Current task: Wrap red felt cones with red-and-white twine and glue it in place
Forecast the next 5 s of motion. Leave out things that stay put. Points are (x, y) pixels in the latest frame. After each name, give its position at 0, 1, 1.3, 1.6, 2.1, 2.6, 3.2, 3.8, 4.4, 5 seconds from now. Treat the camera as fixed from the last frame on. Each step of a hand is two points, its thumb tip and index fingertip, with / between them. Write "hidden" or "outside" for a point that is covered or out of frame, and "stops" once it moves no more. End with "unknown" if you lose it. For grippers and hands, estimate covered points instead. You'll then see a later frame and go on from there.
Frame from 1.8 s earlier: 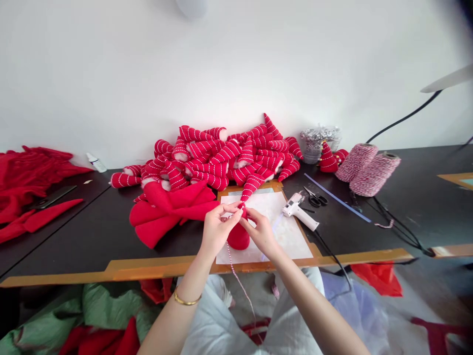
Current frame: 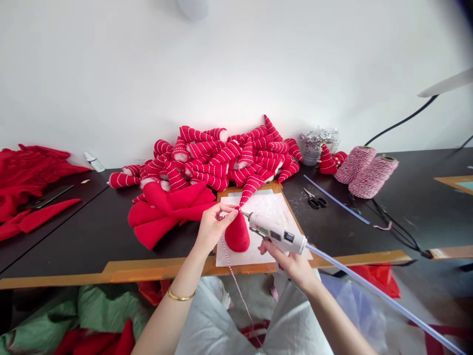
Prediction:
red felt cone: (237, 233) (237, 233) (237, 233) (237, 233) (237, 233) (237, 233) (260, 281) (246, 290) (242, 251) (230, 240)
white hot glue gun: (277, 235) (272, 231) (271, 231) (271, 231) (272, 233) (290, 208) (298, 209) stops
red-and-white twine strand: (231, 270) (230, 270) (230, 270) (231, 270) (230, 271) (231, 271) (239, 276) (271, 339) (270, 328) (266, 321)
left hand: (238, 211)/(234, 215) (236, 209)/(231, 215) (237, 209)/(232, 214) (237, 210)/(232, 214) (237, 210)/(231, 214) (237, 210)/(231, 215) (251, 226)/(247, 228) (247, 307)/(250, 267) (235, 247)/(242, 242) (237, 239)/(225, 234)
right hand: (264, 242)/(263, 252) (260, 238)/(259, 247) (260, 239)/(260, 247) (259, 238)/(259, 246) (260, 239)/(259, 247) (281, 215)/(285, 217) (252, 253)/(246, 232) (267, 252)/(250, 247) (266, 281)/(267, 280) (247, 267)/(245, 271)

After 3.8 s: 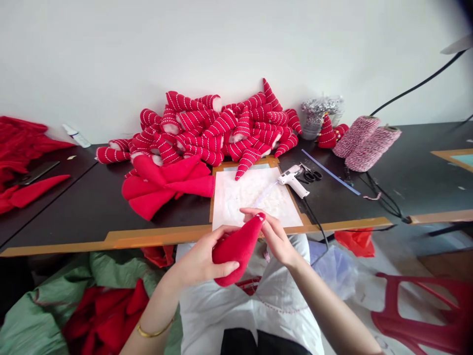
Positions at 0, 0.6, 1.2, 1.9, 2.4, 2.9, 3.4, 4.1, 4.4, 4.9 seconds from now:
red felt cone: (238, 250) (235, 218) (223, 208) (223, 202) (226, 202) (228, 202) (226, 201) (228, 197) stops
red-and-white twine strand: (259, 286) (258, 278) (255, 273) (255, 262) (261, 258) (256, 258) (260, 256) (256, 259) stops
left hand: (239, 264)/(243, 233) (229, 216)/(234, 210) (229, 208)/(218, 202) (224, 190)/(220, 189) (222, 186)/(232, 197) (230, 189)/(230, 188) (218, 185)/(235, 192) (220, 188)/(236, 189) (223, 190)/(236, 189) (219, 188)/(234, 186)
right hand: (259, 218)/(242, 214) (256, 242)/(258, 242) (239, 231)/(237, 236) (230, 225)/(233, 228) (234, 224)/(236, 228) (237, 222)/(240, 228) (237, 221)/(240, 227) (237, 218)/(240, 223) (238, 217)/(240, 224) (237, 213)/(237, 219)

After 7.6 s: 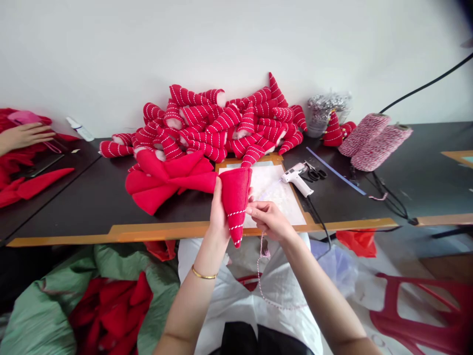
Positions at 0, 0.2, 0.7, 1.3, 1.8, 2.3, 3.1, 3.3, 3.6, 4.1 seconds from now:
red felt cone: (236, 201) (235, 201) (239, 203) (237, 205) (237, 208) (238, 210) stops
red-and-white twine strand: (259, 263) (256, 260) (271, 268) (270, 264) (262, 262) (273, 261) (269, 257) (267, 254) (276, 259) (276, 251)
left hand: (218, 178)/(244, 179) (219, 179)/(243, 176) (247, 189)/(227, 173) (221, 177)/(242, 184) (220, 179)/(245, 183) (242, 190)/(230, 177) (224, 182)/(239, 178) (219, 182)/(223, 178) (244, 193)/(227, 178) (236, 188)/(237, 180)
right hand: (246, 209)/(245, 214) (247, 209)/(245, 214) (243, 213)/(243, 217) (248, 207)/(252, 213) (247, 207)/(246, 212) (243, 212)/(245, 216) (247, 209)/(248, 215) (249, 204)/(250, 210) (241, 211)/(245, 214) (253, 203)/(256, 209)

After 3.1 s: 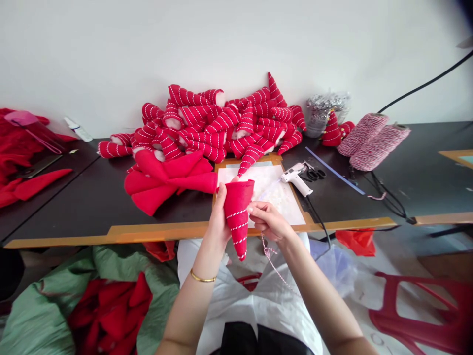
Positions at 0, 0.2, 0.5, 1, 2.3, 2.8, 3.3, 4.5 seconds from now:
red-and-white twine strand: (269, 257) (267, 254) (276, 259) (275, 251) (284, 241) (281, 245) (289, 240) (252, 206)
left hand: (223, 182)/(239, 178) (218, 183)/(223, 178) (243, 193)/(226, 179) (235, 188)/(236, 180) (238, 189)/(240, 182) (234, 186)/(247, 187) (239, 198)/(244, 192) (252, 212)/(231, 190)
right hand: (247, 210)/(247, 215) (248, 204)/(250, 210) (240, 212)/(244, 214) (252, 203)/(256, 209) (254, 200)/(257, 207) (256, 200)/(255, 206) (257, 203)/(257, 203) (245, 209)/(248, 210)

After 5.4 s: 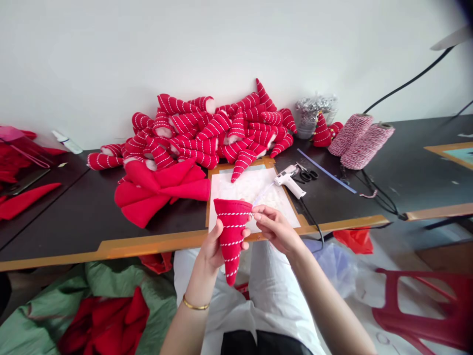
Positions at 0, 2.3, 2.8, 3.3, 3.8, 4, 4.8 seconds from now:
red felt cone: (232, 236) (196, 291) (218, 247) (227, 257) (227, 262) (240, 239) (234, 201)
red-and-white twine strand: (251, 214) (241, 329) (251, 260) (243, 229) (240, 230) (256, 227) (261, 217)
right hand: (255, 215)/(251, 214) (229, 235)/(230, 239) (226, 235)/(230, 236) (238, 232)/(236, 225) (240, 231)/(240, 232) (253, 227)/(255, 233) unknown

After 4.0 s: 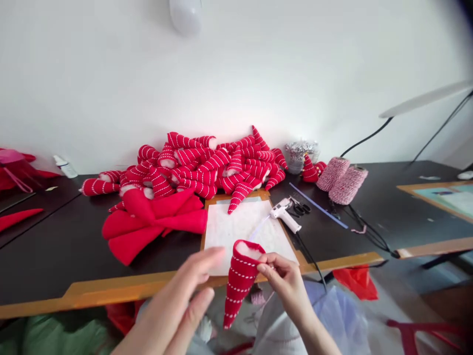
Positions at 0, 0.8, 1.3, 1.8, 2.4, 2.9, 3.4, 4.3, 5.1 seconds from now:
red felt cone: (241, 278) (234, 233) (231, 213) (225, 223) (223, 222) (220, 221) (225, 224) (225, 225) (229, 227)
red-and-white twine strand: (257, 263) (262, 252) (264, 246) (255, 244) (254, 242) (254, 243) (254, 246) stops

